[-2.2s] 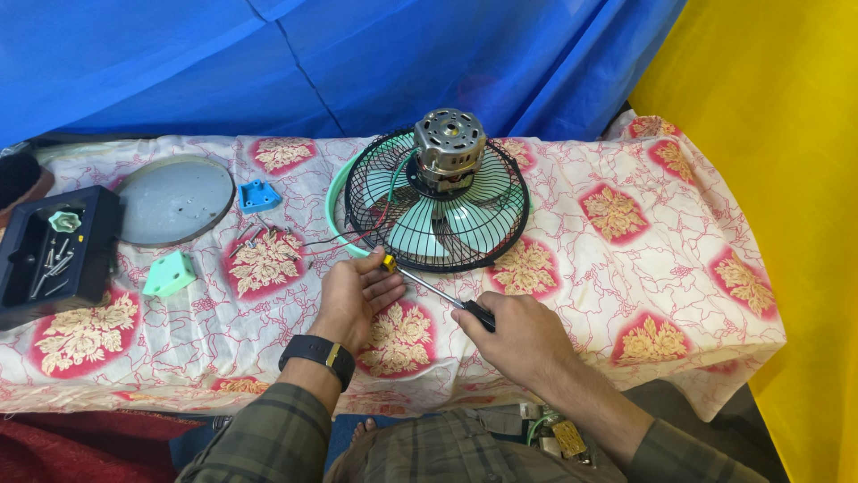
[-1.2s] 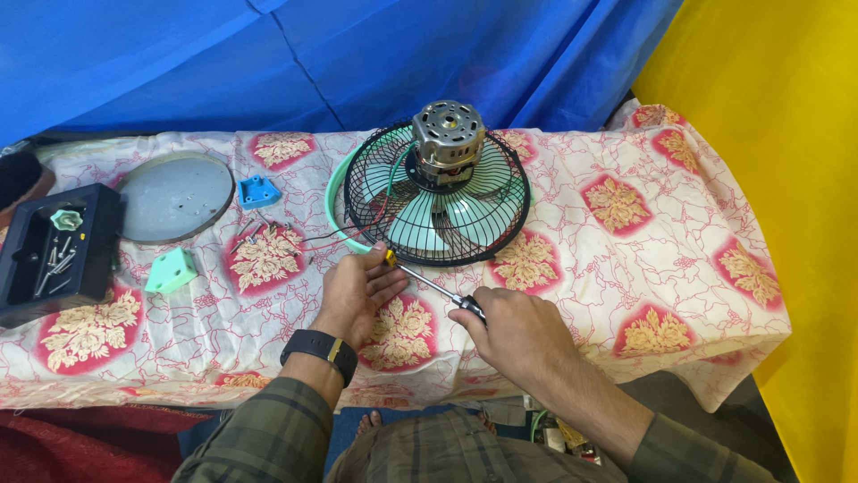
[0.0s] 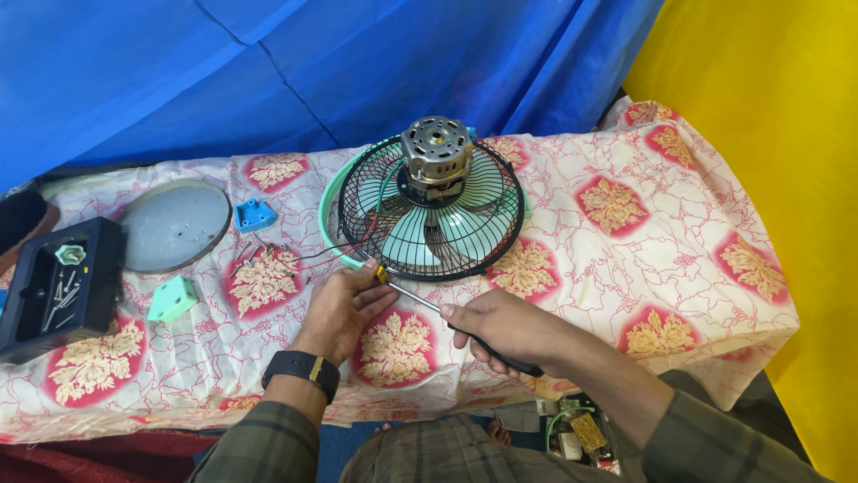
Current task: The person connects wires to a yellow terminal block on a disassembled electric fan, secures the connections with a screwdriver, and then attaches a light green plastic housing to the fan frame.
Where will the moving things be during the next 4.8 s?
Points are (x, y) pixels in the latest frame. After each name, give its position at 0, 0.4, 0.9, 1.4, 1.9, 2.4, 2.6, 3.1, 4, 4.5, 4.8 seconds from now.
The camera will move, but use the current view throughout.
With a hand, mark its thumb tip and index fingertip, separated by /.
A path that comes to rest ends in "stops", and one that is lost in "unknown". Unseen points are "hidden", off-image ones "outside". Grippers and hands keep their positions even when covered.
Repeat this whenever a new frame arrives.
black-handled screwdriver: (464, 325) (555, 295) (587, 239) (571, 243) stops
electric fan with black grille and exposed motor: (432, 205) (426, 209) (433, 209) (446, 209) (448, 209) (444, 212) (448, 214) (440, 212) (434, 212) (443, 216) (447, 219)
curved light green fan frame arm: (324, 212) (328, 142) (356, 114) (357, 120) (342, 138) (337, 216) (342, 215) (337, 200) (330, 242) (350, 274) (356, 273)
light green plastic housing half: hidden (520, 208) (520, 208) (520, 208) (526, 213) (569, 178) (566, 181) (502, 230) (540, 218) (535, 187) (491, 180)
left hand: (370, 262)/(374, 271) (373, 266)/(367, 267) (384, 276)/(356, 262) (391, 268)/(375, 264) (371, 254)/(369, 262) (373, 275)/(381, 279) (357, 264)/(376, 270) (354, 230)/(356, 238) (365, 273)/(358, 260) (384, 279)/(392, 286) (351, 268)/(358, 268)
right hand: (448, 309)/(464, 348) (538, 276)/(537, 311) (574, 257)/(597, 238) (532, 218)/(537, 183) (524, 231)/(538, 203) (567, 186)/(578, 176) (561, 186)/(557, 186) (491, 219)/(490, 225) (533, 206)/(521, 206) (527, 179)/(529, 178) (474, 162)/(493, 148)

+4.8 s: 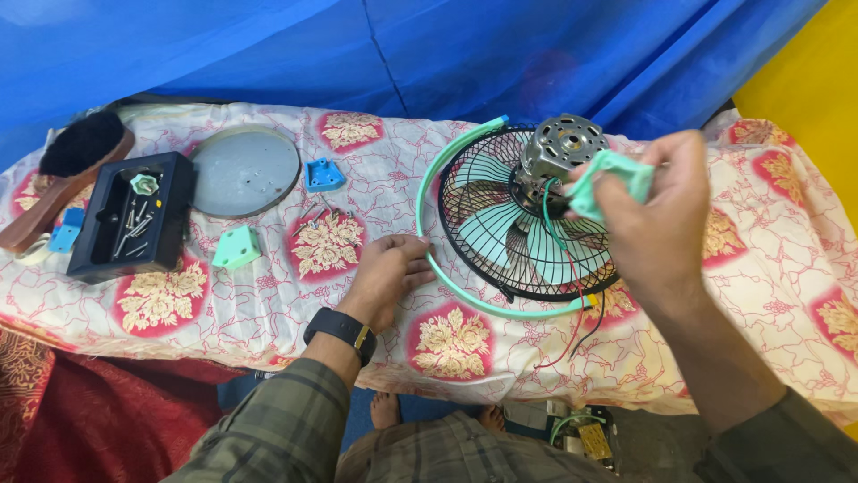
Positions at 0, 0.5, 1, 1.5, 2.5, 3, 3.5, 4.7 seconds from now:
electric fan with black grille and exposed motor: (536, 212) (525, 190) (509, 194) stops
curved light green fan frame arm: (425, 248) (411, 232) (420, 225) (419, 191) (422, 238) (422, 247) (406, 206) (411, 202)
light green plastic housing half: (610, 185) (455, 217) (443, 199) (434, 204) (413, 218) (406, 225) (403, 230) (406, 236)
light green plastic housing half: (237, 247) (237, 247) (237, 247) (237, 247) (237, 247) (237, 247) (237, 247) (251, 233)
left hand: (423, 244)/(427, 244) (408, 232)/(418, 238) (406, 211)/(420, 212) (415, 218)/(427, 209) (405, 211)/(423, 223) (403, 220)/(420, 226) (409, 235)/(419, 232) (259, 248)/(230, 213)
right hand: (608, 166)/(638, 155) (472, 181)/(428, 198) (417, 222)/(417, 172) (386, 195)/(452, 200) (408, 202)/(431, 221) (420, 227)/(426, 219) (410, 278)/(412, 236) (404, 270)/(425, 242)

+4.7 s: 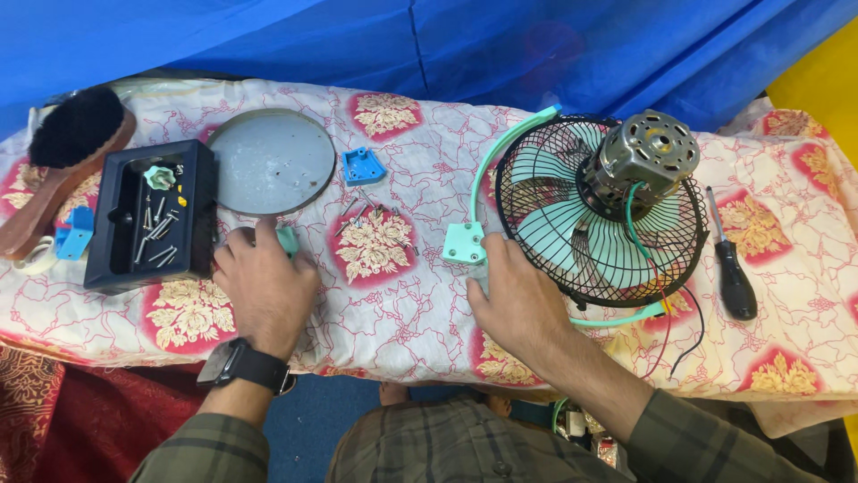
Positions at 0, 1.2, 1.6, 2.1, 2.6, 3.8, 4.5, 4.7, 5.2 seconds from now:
electric fan with black grille and exposed motor: (606, 205) (606, 205) (606, 205) (616, 211) (587, 259) (603, 258) (605, 248) stops
curved light green fan frame arm: (476, 208) (462, 222) (465, 229) (502, 253) (587, 231) (648, 153) (655, 149) (654, 157) (650, 175)
light green plastic housing half: (464, 243) (519, 245) (551, 249) (572, 219) (617, 183) (665, 119) (668, 112) (663, 113) (661, 118)
light green plastic housing half: (286, 240) (456, 244) (463, 246) (488, 213) (581, 154) (629, 159) (626, 137) (632, 132) (640, 124)
left hand: (301, 259)/(266, 220) (469, 280)/(444, 216) (462, 278)/(453, 229) (492, 238)/(470, 191) (559, 169)/(548, 145) (582, 122)/(613, 123) (565, 102)/(605, 105) (575, 93)/(609, 104) (604, 133)/(620, 114)
right hand: (472, 282)/(491, 251) (518, 236)/(525, 218) (519, 243)/(533, 223) (545, 212)/(542, 190) (610, 210)/(647, 137) (623, 190)/(705, 115) (640, 186)/(677, 117) (634, 187)/(673, 120) (634, 187)/(672, 123)

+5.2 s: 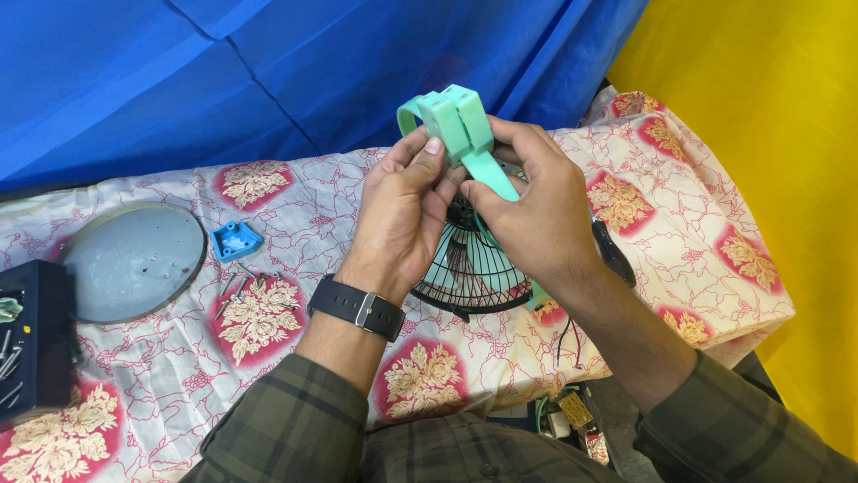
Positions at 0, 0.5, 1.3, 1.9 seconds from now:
electric fan with black grille and exposed motor: (469, 248) (468, 245) (457, 236) (450, 235)
curved light green fan frame arm: (484, 168) (485, 170) (477, 177) (455, 182)
light green plastic housing half: (469, 115) (469, 114) (451, 119) (428, 129)
light green plastic housing half: (444, 125) (443, 124) (432, 127) (409, 136)
left hand: (432, 140)/(447, 119) (437, 143)/(455, 124) (459, 146)/(432, 107) (433, 154)/(414, 116)
right hand: (470, 182)/(481, 117) (470, 181)/(478, 114) (456, 192)/(465, 121) (445, 194)/(449, 130)

